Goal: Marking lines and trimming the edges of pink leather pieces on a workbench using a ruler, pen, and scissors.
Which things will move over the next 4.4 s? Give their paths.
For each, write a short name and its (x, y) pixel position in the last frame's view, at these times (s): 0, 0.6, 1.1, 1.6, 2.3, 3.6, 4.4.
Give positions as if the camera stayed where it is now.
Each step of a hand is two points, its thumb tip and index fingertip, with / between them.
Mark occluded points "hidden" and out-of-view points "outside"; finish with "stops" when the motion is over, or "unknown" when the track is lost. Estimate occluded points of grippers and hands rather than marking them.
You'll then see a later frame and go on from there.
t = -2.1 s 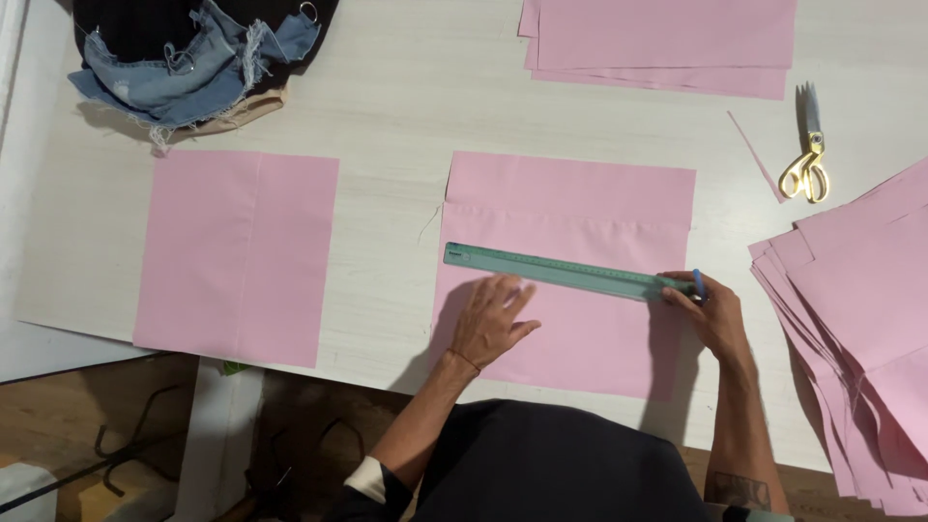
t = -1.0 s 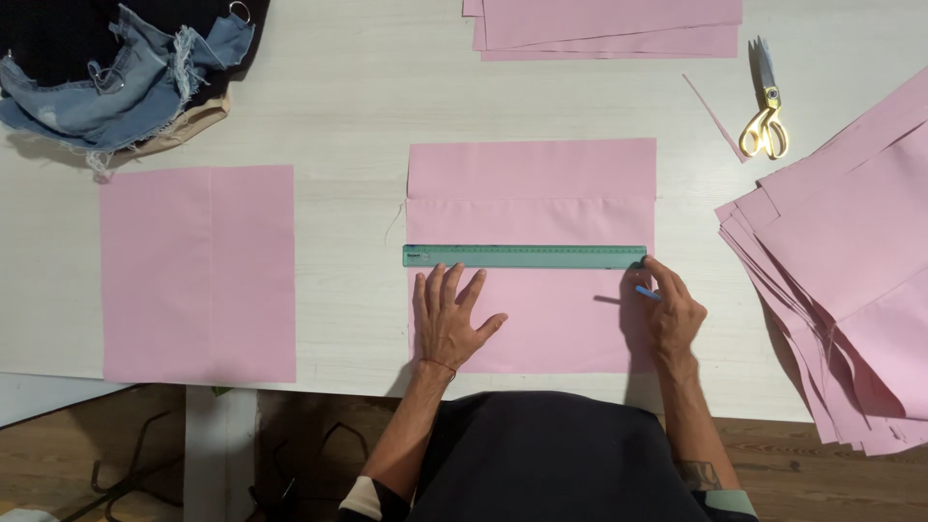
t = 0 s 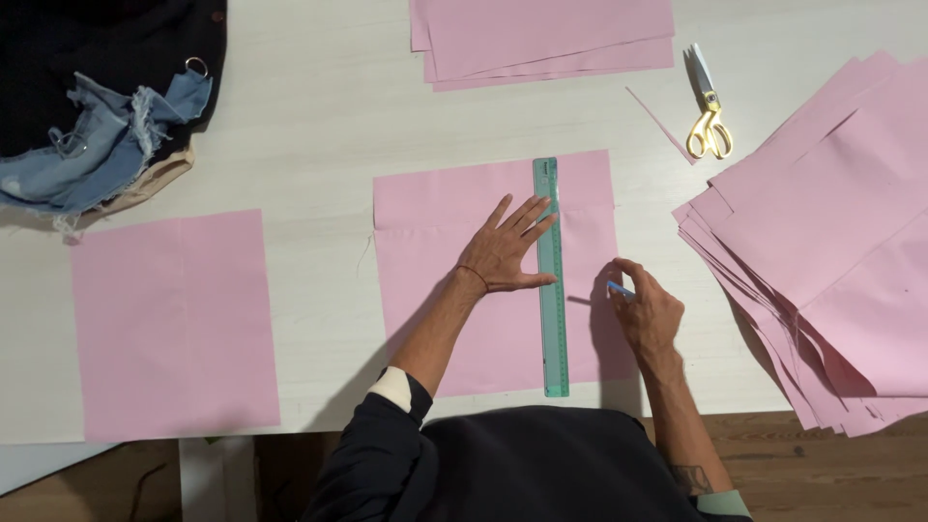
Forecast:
green plastic ruler: (551, 277) (552, 270) (551, 268) (551, 266) (550, 265) (551, 264) (434, 291)
blue ballpoint pen: (622, 291) (623, 290) (610, 274) (587, 281) (586, 285) (588, 279) (615, 269)
left hand: (557, 284)/(553, 215) (554, 276)/(551, 209) (555, 277)/(550, 208) (554, 278)/(550, 209) (554, 279)/(551, 209) (554, 278)/(551, 209) (438, 299)/(422, 232)
right hand: (611, 285)/(620, 263) (614, 278)/(621, 263) (613, 255)/(598, 261) (574, 263)/(587, 271) (572, 266)/(584, 273) (577, 260)/(588, 272) (603, 249)/(613, 260)

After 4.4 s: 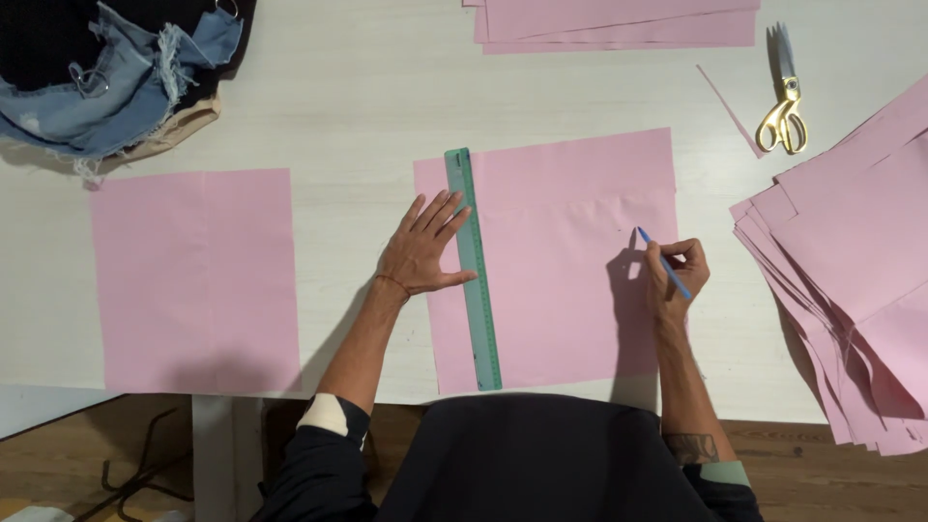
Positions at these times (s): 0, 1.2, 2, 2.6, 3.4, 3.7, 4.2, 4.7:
green plastic ruler: (474, 270) (467, 271) (469, 271) (524, 257) (546, 266) stops
blue ballpoint pen: (664, 264) (510, 275) (507, 276) (682, 311) (636, 337) (638, 342) (642, 340) (632, 252)
left hand: (478, 279)/(467, 207) (474, 284)/(465, 211) (473, 284)/(465, 211) (499, 317)/(472, 266) (538, 346)/(519, 281) (542, 334)/(523, 276) stops
right hand: (654, 242)/(663, 254) (495, 260)/(514, 268) (493, 259)/(514, 269) (678, 266)/(675, 262) (659, 307)/(641, 290) (660, 306)/(639, 292) (660, 306)/(642, 291) (618, 242)/(623, 239)

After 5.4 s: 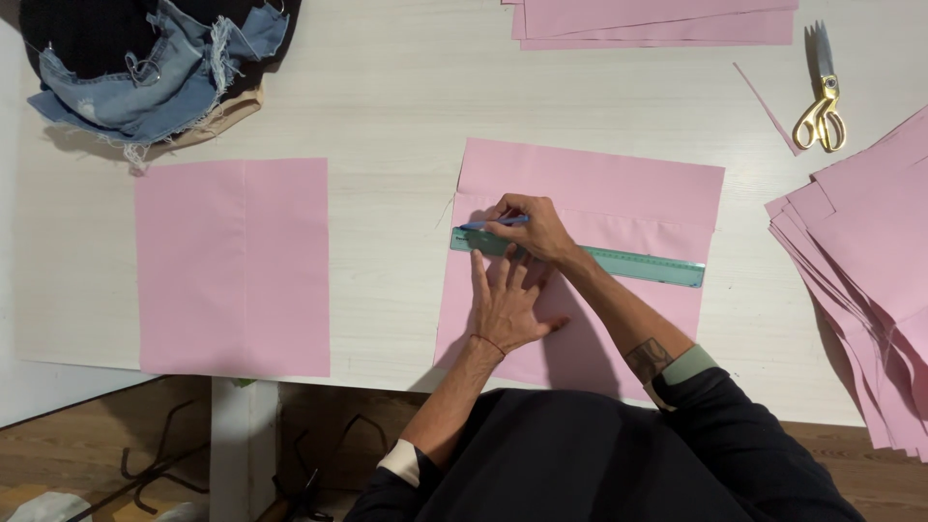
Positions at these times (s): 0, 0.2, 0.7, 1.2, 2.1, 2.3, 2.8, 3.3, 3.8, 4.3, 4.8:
green plastic ruler: (577, 258) (577, 256) (573, 254) (574, 277) (444, 186) (448, 184) (443, 176) (440, 184) (442, 178) (434, 159) (612, 260)
blue ballpoint pen: (493, 223) (497, 224) (844, 277) (779, 340) outside outside outside outside outside (646, 238) (679, 339)
pink leather piece with seam: (577, 271) (577, 271) (577, 271) (577, 271) outside outside outside stops
pink leather piece with seam: (655, 15) (655, 15) (655, 15) (655, 15) (655, 15) (655, 15) (655, 15) outside outside (630, 162) (602, 250)
left hand: (569, 320)/(548, 263) (571, 319)/(544, 271) (569, 317)/(553, 262) (525, 301)/(517, 270) (442, 254)/(416, 226) (445, 251)/(421, 227) (440, 246)/(421, 225) (438, 250)/(416, 230) (435, 251)/(413, 230) (416, 240)/(400, 218) (549, 277)/(564, 255)
right hand: (487, 226)/(493, 220) (495, 227)/(503, 223) (822, 283)/(825, 273) (759, 330)/(760, 347) outside outside outside (667, 34)/outside outside (603, 268)/(587, 248) (621, 367)/(611, 336)

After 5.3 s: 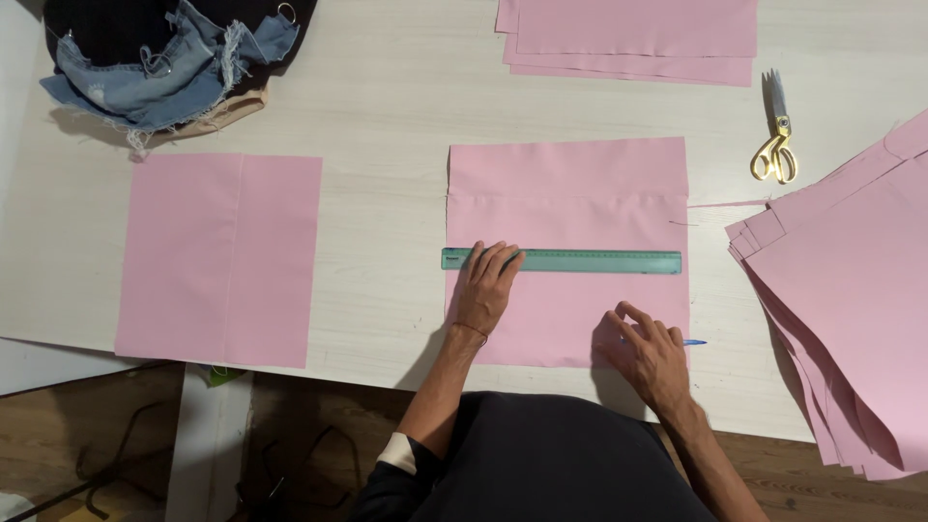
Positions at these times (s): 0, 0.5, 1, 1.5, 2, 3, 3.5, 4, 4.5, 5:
green plastic ruler: (561, 261) (561, 260) (559, 261) (588, 241) (619, 254) (608, 252) (609, 251) (612, 245) (607, 246) (605, 249)
blue ballpoint pen: (679, 342) (676, 343) (676, 344) (648, 347) (632, 364) (666, 311) (689, 301) (776, 322) (762, 311) (741, 298)
left hand: (506, 274)/(520, 254) (504, 275)/(520, 253) (501, 275)/(520, 256) (554, 236)/(560, 215) (617, 260)/(625, 212) (607, 268)/(615, 207) (606, 269)/(616, 206) (612, 268)/(618, 207) (608, 267)/(615, 205) (604, 265)/(610, 205)
right hand: (600, 352)/(612, 313) (599, 353)/(609, 315) (596, 352)/(607, 316) (595, 361)/(586, 334) (612, 343)/(603, 322) (688, 304)/(649, 293) (721, 297)/(680, 285) (832, 328)/(776, 304) (814, 315)/(761, 294) (790, 298)/(739, 285)

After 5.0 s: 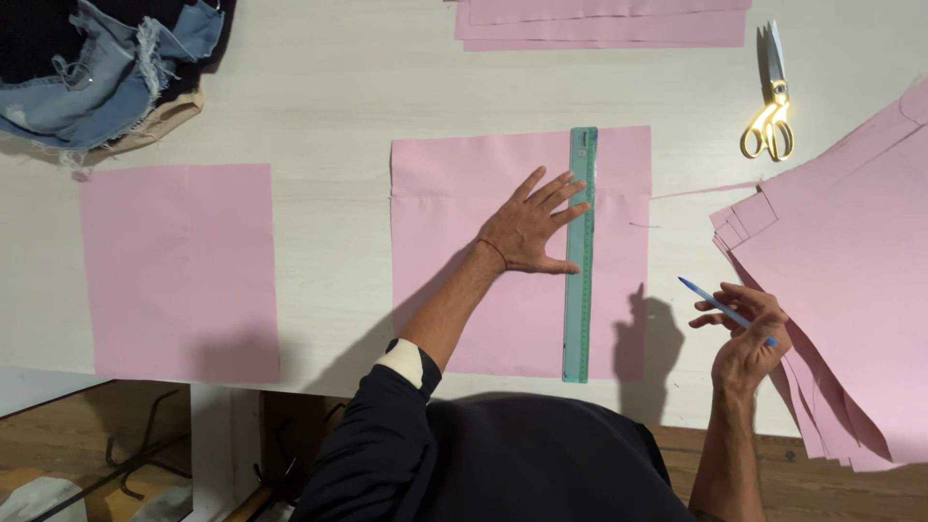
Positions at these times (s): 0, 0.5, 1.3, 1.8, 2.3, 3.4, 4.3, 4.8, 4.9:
green plastic ruler: (580, 255) (578, 253) (580, 252) (579, 250) (579, 249) (580, 248) (514, 246) (444, 254) (443, 255)
blue ballpoint pen: (726, 310) (701, 295) (640, 223) (629, 221) (622, 247) (614, 270) (629, 268) stops
left hand: (579, 275)/(585, 205) (577, 276)/(585, 205) (579, 275)/(585, 204) (579, 274)/(585, 201) (580, 274)/(581, 201) (577, 274)/(582, 205) (516, 267)/(513, 193) (445, 274)/(445, 202) (443, 274)/(445, 202)
right hand: (778, 317)/(727, 291) (747, 298)/(703, 276) (637, 215)/(640, 213) (624, 213)/(630, 209) (614, 233)/(625, 241) (606, 256)/(619, 265) (622, 252)/(630, 264) stops

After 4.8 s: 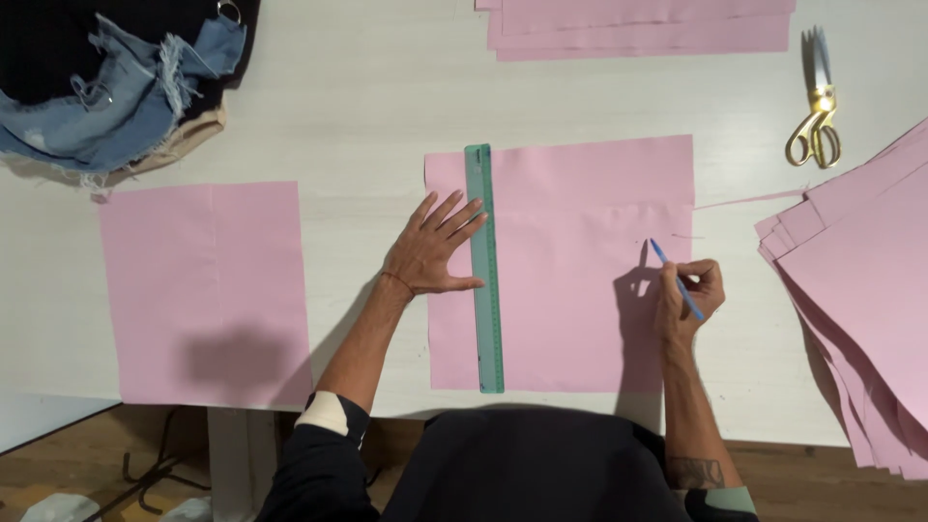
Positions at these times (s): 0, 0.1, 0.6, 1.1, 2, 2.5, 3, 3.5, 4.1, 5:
green plastic ruler: (484, 268) (483, 270) (479, 266) (482, 262) (483, 286) (564, 271) (560, 256) stops
blue ballpoint pen: (676, 278) (676, 281) (581, 273) (527, 275) (669, 286) (679, 311) (676, 304) (676, 304) (653, 263) (509, 236)
left hand: (486, 289)/(485, 215) (484, 289)/(485, 216) (480, 289)/(482, 215) (482, 285)/(484, 212) (478, 299)/(449, 242) (541, 327)/(522, 279) (548, 317)/(523, 265) stops
right hand: (671, 262)/(680, 275) (671, 262)/(679, 276) (574, 257)/(584, 267) (517, 261)/(532, 269) (659, 268)/(667, 278) (674, 302)/(659, 279) (668, 298)/(653, 268) (670, 296)/(655, 267) (637, 252)/(642, 246) (503, 240)/(514, 238)

